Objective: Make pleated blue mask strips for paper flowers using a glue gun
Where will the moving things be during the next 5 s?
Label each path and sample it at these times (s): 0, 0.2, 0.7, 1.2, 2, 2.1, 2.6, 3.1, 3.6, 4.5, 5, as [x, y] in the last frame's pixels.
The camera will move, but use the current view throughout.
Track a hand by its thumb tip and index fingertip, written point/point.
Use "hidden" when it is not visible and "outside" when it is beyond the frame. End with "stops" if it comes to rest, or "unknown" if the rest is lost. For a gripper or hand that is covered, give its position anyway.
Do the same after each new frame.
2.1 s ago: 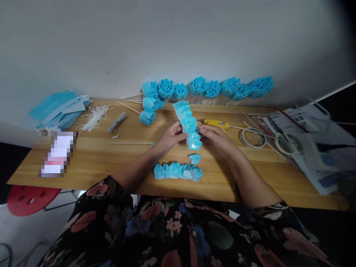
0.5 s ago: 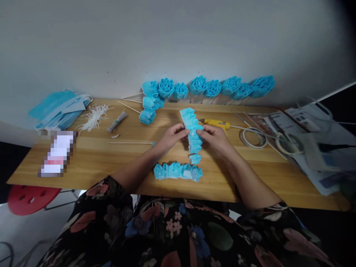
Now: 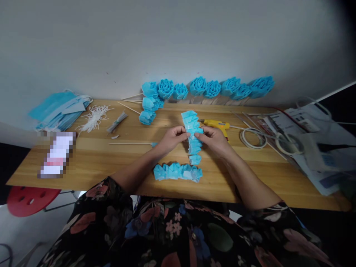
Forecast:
pleated blue mask strip: [193, 132] [193, 132] [191, 129] [195, 129] [193, 131] [193, 132] [191, 129] [192, 127] [192, 121] [184, 117] [183, 116]
small blue mask petal: [195, 159] [195, 159] [195, 159] [195, 159] [195, 159] [195, 159] [195, 159] [195, 159] [195, 159] [194, 160] [197, 152]
left hand: [192, 133]/[185, 137] [193, 134]/[186, 137] [191, 130]/[185, 135] [191, 129]/[189, 135] [190, 128]/[187, 136] [192, 130]/[187, 137] [189, 128]/[184, 133] [192, 134]/[187, 130] [191, 135]/[189, 118] [187, 128]/[181, 111] [185, 126]/[179, 109]
right hand: [192, 135]/[198, 139] [193, 134]/[199, 140] [196, 131]/[196, 137] [198, 129]/[202, 135] [195, 131]/[198, 136] [195, 131]/[199, 137] [199, 125]/[196, 134] [193, 132]/[197, 139] [193, 133]/[197, 139] [202, 157]/[199, 157] [211, 138]/[207, 137]

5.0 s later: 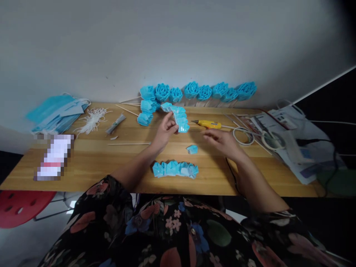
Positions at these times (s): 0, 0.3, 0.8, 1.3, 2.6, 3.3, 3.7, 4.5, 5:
pleated blue mask strip: [179, 116] [178, 116] [177, 115] [176, 115] [173, 113] stops
yellow hot glue gun: [210, 125] [210, 125] [214, 122] [225, 117] hidden [202, 130] [205, 129] [208, 128] [207, 127]
right hand: [205, 136]/[201, 136] [217, 131]/[218, 134] [218, 130]/[216, 127] [217, 128]/[219, 129] unknown

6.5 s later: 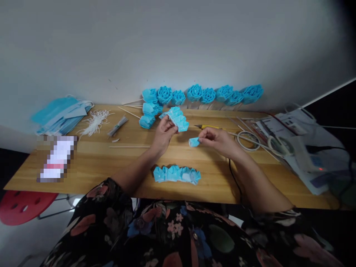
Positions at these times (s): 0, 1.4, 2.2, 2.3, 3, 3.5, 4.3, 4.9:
pleated blue mask strip: [176, 118] [184, 123] [186, 125] [186, 125] [187, 127] [185, 125] [187, 127] [187, 127]
left hand: [180, 126]/[176, 115] [185, 131]/[181, 118] [188, 133]/[183, 119] [188, 133]/[183, 119] [191, 136]/[185, 121] [188, 133]/[182, 118] [190, 136]/[186, 122] [192, 137]/[187, 122]
right hand: [197, 140]/[200, 141] [193, 134]/[198, 124] [192, 135]/[195, 118] [192, 135]/[195, 118] [192, 136]/[192, 120] [199, 128]/[195, 117] [191, 138]/[192, 119] [191, 137]/[190, 122]

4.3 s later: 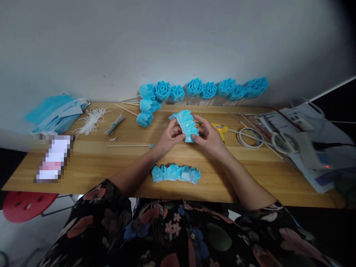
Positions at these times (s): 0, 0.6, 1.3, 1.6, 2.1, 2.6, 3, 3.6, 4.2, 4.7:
pleated blue mask strip: [186, 124] [186, 124] [181, 120] [182, 120] [187, 125] [181, 123] [179, 123] [184, 125] [183, 123] [190, 129]
left hand: [189, 134]/[185, 119] [191, 135]/[186, 119] [185, 129]/[179, 114] [186, 130]/[181, 115] [190, 136]/[187, 121] [175, 119]/[178, 124] [174, 119]/[175, 124] [185, 127]/[184, 120] [189, 136]/[184, 118] [191, 146]/[191, 134]
right hand: [190, 136]/[191, 116] [191, 135]/[189, 119] [190, 137]/[185, 124] [190, 136]/[185, 129] [189, 136]/[193, 138] [187, 139]/[191, 142] [186, 146]/[184, 136] [189, 136]/[190, 119] [195, 128]/[192, 118] [199, 125]/[193, 124]

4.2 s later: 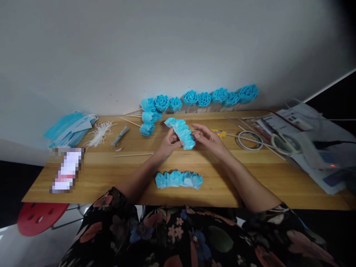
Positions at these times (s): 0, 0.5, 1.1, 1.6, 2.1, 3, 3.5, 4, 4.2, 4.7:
pleated blue mask strip: [182, 131] [189, 137] [187, 137] [185, 140] [187, 143] stops
left hand: [188, 143]/[183, 127] [191, 152]/[191, 141] [180, 133]/[182, 139] [182, 134]/[179, 140] [185, 137]/[181, 143] [187, 139]/[185, 143] [187, 138]/[184, 144] stops
right hand: [193, 135]/[190, 126] [196, 132]/[192, 131] [194, 135]/[191, 133] [190, 138]/[188, 140] [189, 141]/[192, 147] [186, 146]/[197, 149] unknown

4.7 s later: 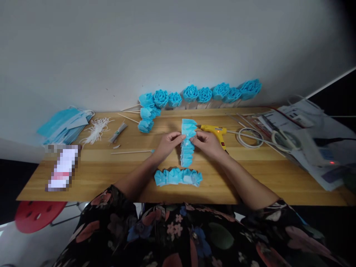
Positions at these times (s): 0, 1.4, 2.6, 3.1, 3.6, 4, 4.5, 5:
pleated blue mask strip: [188, 141] [188, 142] [188, 139] [189, 138] [187, 135] [187, 136] [186, 134] [183, 136]
right hand: [188, 139]/[197, 144] [187, 140]/[195, 146] [193, 132]/[195, 141] [189, 136]/[197, 142] [188, 138]/[188, 136] [187, 142]/[187, 133] [196, 131]/[194, 128] [189, 139]/[187, 140]

